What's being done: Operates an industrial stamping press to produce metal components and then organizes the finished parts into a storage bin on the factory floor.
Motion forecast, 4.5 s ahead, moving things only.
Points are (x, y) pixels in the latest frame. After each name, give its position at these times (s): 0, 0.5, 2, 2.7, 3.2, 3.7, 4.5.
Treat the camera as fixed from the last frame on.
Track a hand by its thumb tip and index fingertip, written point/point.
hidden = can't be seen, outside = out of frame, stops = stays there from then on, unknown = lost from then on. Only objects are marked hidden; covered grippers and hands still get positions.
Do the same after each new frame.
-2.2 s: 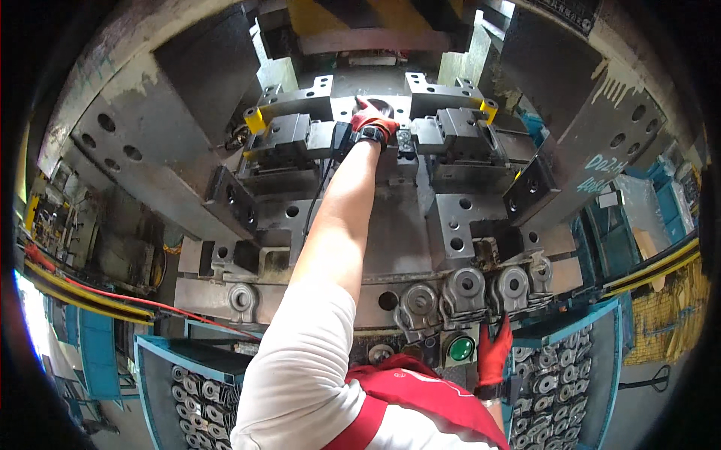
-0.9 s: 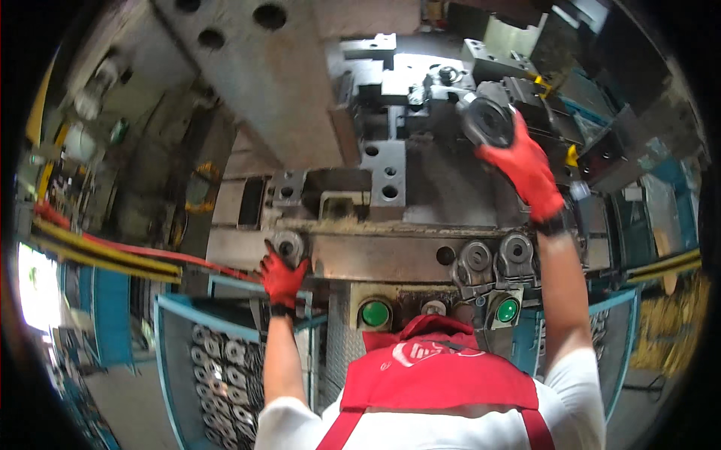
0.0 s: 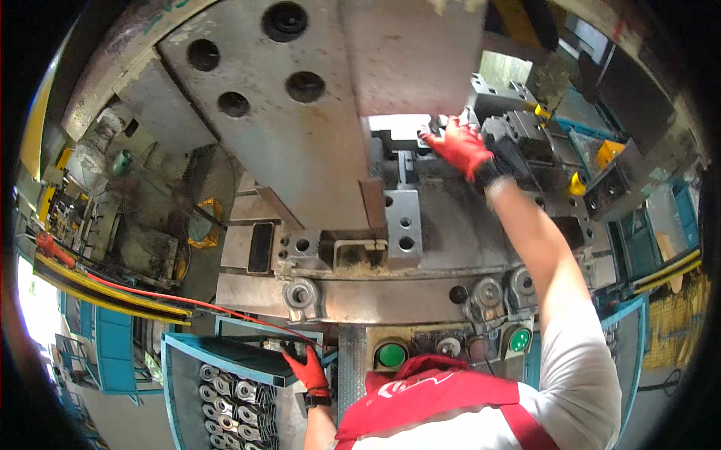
stamped steel ring bracket: (480, 124) (466, 109) (466, 109) (465, 108) (512, 204) (451, 306) (327, 313)
stamped steel ring bracket: (524, 286) (524, 286) (524, 286) (524, 286) (528, 285) (533, 277) (548, 282)
left hand: (309, 348)/(281, 346) (386, 350)/(362, 337) (412, 330)/(389, 321) (485, 124)/(449, 96) (508, 248)/(484, 180) (474, 347)/(478, 317) (352, 328)/(297, 308)
right hand: (424, 136)/(458, 117) (517, 349)/(530, 341) (506, 347)/(530, 334) (522, 349)/(539, 344) (513, 308)/(546, 284) (525, 296)/(551, 260) (544, 313)/(558, 262)

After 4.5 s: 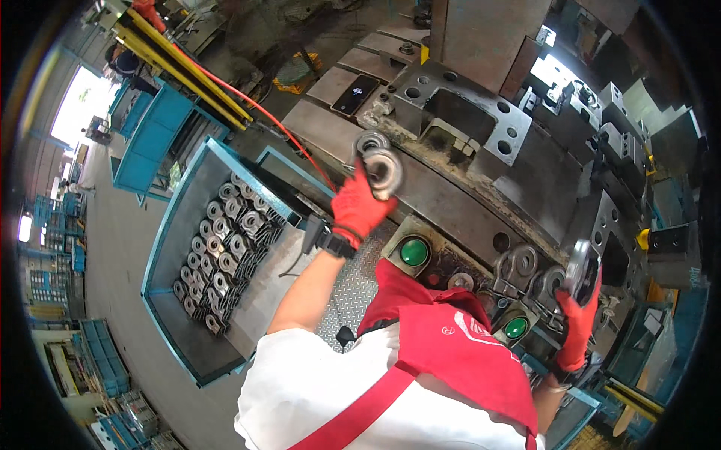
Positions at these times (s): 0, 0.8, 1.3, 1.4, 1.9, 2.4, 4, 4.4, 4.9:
stamped steel ring bracket: (381, 173) (369, 147) (369, 147) (369, 147) (369, 147) (369, 147) (369, 147) (369, 147) hidden
stamped steel ring bracket: (579, 270) (591, 154) (584, 101) (583, 92) (583, 92) (583, 92) (581, 93) (566, 185) (365, 149)
left hand: (393, 201)/(355, 156) (351, 169)/(321, 140) (330, 215)/(308, 200) (349, 226)/(335, 208) (399, 251)/(381, 225) (397, 250)/(375, 224) (589, 96)/(562, 71) (549, 221)/(549, 148) (374, 169)/(342, 129)
right hand: (562, 295)/(594, 260) (559, 89)/(581, 84) (525, 103)/(559, 96) (532, 158)/(568, 139) (505, 324)/(524, 329) (500, 320)/(523, 329) (531, 324)/(552, 329) (535, 290)/(568, 287) (537, 293)/(571, 279)

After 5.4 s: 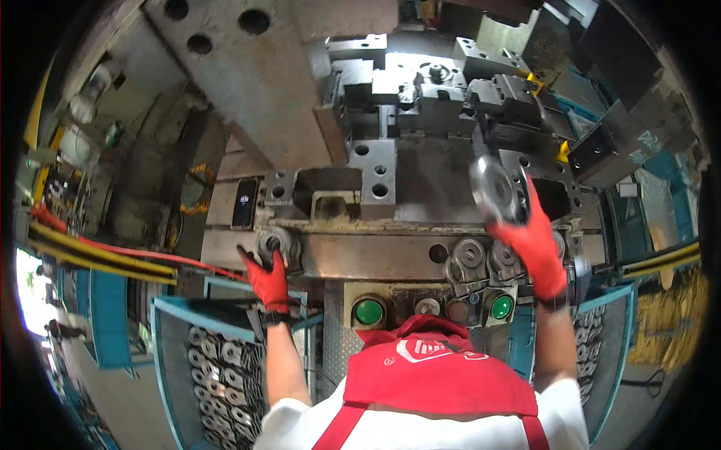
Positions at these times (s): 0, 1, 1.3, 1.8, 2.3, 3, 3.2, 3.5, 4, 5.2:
stamped steel ring bracket: (496, 191) (445, 73) (445, 73) (445, 73) (445, 73) (445, 73) (445, 73) (427, 69) (407, 234) (328, 258)
stamped steel ring bracket: (507, 258) (507, 258) (507, 258) (507, 258) (507, 258) (507, 258) (506, 256) (504, 260) (525, 272) hidden
left hand: (276, 253)/(240, 247) (299, 305)/(278, 303) (357, 313)/(345, 304) (349, 316)/(330, 306) (347, 309)/(326, 298) (447, 203)/(427, 167) (466, 105)/(423, 70) (450, 86)/(433, 57) (418, 264)/(377, 209) (327, 309)/(300, 297)
right hand: (496, 226)/(518, 176) (413, 146)/(438, 108) (518, 291)/(540, 281) (491, 308)/(512, 298) (487, 302)/(507, 295) (496, 276)/(525, 253) (490, 277)/(517, 250) (488, 282)/(520, 256) (514, 290)/(537, 259) (425, 80)/(442, 71)

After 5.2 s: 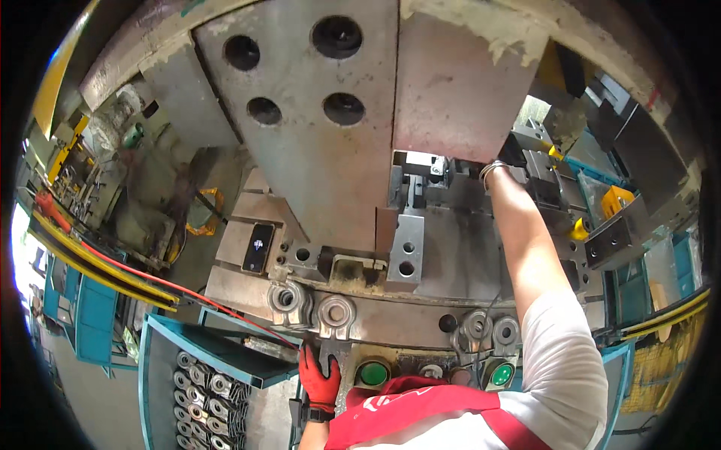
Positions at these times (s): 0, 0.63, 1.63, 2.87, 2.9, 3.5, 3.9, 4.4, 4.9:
stamped steel ring bracket: hidden hidden hidden (468, 143) (468, 143) (485, 244) (345, 319) (340, 308) (340, 311)
stamped steel ring bracket: (506, 334) (506, 334) (506, 334) (506, 334) (506, 334) (507, 329) (510, 327) (518, 332) (473, 137)
left hand: (332, 361)/(307, 347) (380, 362)/(363, 351) (384, 357)/(355, 350) (488, 160)/(456, 139) (487, 159)/(457, 140) (478, 281)/(459, 220) (361, 341)/(323, 308) (356, 325)/(320, 302) (342, 366)/(323, 349)
right hand: (449, 143)/(466, 135) (494, 330)/(503, 308) (484, 334)/(497, 318) (490, 376)/(507, 369) (490, 376)/(506, 371) (486, 349)/(521, 321) (495, 344)/(524, 311) (504, 358)/(527, 309) (458, 153)/(488, 123)

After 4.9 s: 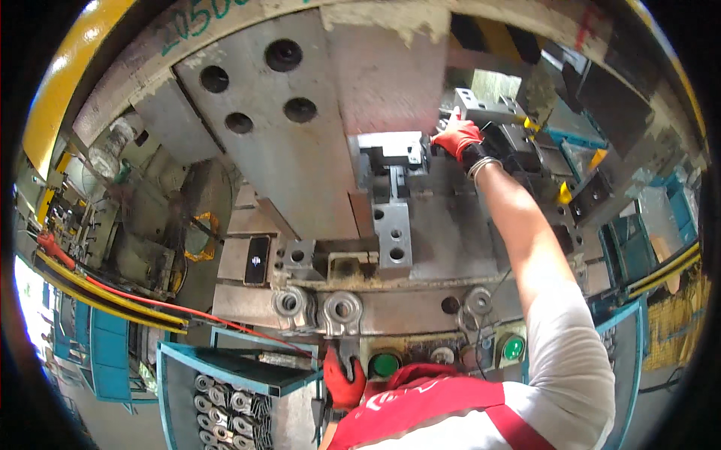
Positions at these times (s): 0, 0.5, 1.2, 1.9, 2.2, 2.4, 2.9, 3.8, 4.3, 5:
stamped steel ring bracket: (448, 124) hidden hidden hidden hidden hidden (453, 129) (391, 306) (346, 301) (352, 308)
stamped steel ring bracket: (478, 303) (478, 303) (478, 303) (478, 303) (478, 303) (478, 303) (478, 303) (484, 302) (491, 304) (453, 125)
left hand: (355, 364)/(334, 350) (343, 366)/(317, 354) (397, 352)/(364, 346) (395, 352)/(365, 349) (388, 359)/(361, 355) (384, 366)/(354, 359) (472, 156)/(432, 125) (406, 338)/(357, 299) (363, 320)/(326, 296) (360, 330)/(330, 316)
right hand: (437, 141)/(463, 108) (419, 151)/(438, 132) (503, 317)/(514, 303) (492, 322)/(503, 308) (511, 341)/(520, 330) (508, 344)/(518, 330) (507, 350)/(523, 339) (479, 323)/(506, 288) (491, 316)/(502, 291) (447, 142)/(475, 122)

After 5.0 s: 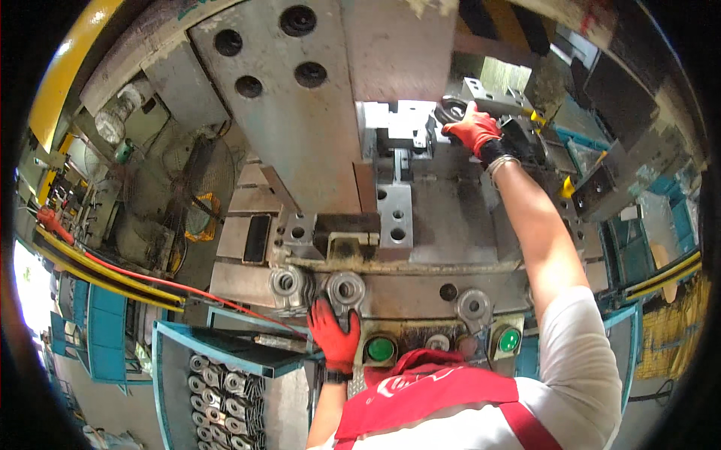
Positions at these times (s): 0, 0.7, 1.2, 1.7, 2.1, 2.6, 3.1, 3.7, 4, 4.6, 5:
stamped steel ring bracket: (453, 111) (448, 118) (448, 118) (448, 118) (448, 118) (448, 118) (449, 114) (499, 240) (393, 346) (343, 284) (345, 280)
left hand: (353, 315)/(323, 299) (341, 345)/(320, 334) (384, 349)/(347, 343) (375, 351)/(344, 343) (373, 350)/(340, 343) (412, 313)/(392, 296) (470, 122)/(427, 100) (499, 265)/(465, 211) (414, 361)/(358, 340) (362, 298)/(324, 278) (337, 312)/(322, 307)
right hand: (447, 127)/(475, 109) (436, 171)/(450, 143) (509, 329)/(522, 317) (500, 335)/(522, 319) (498, 334)/(522, 320) (498, 334)/(519, 320) (499, 345)/(521, 333) (516, 308)/(525, 295) (541, 303)/(549, 295) (403, 311)/(403, 293) (361, 284)/(368, 260)

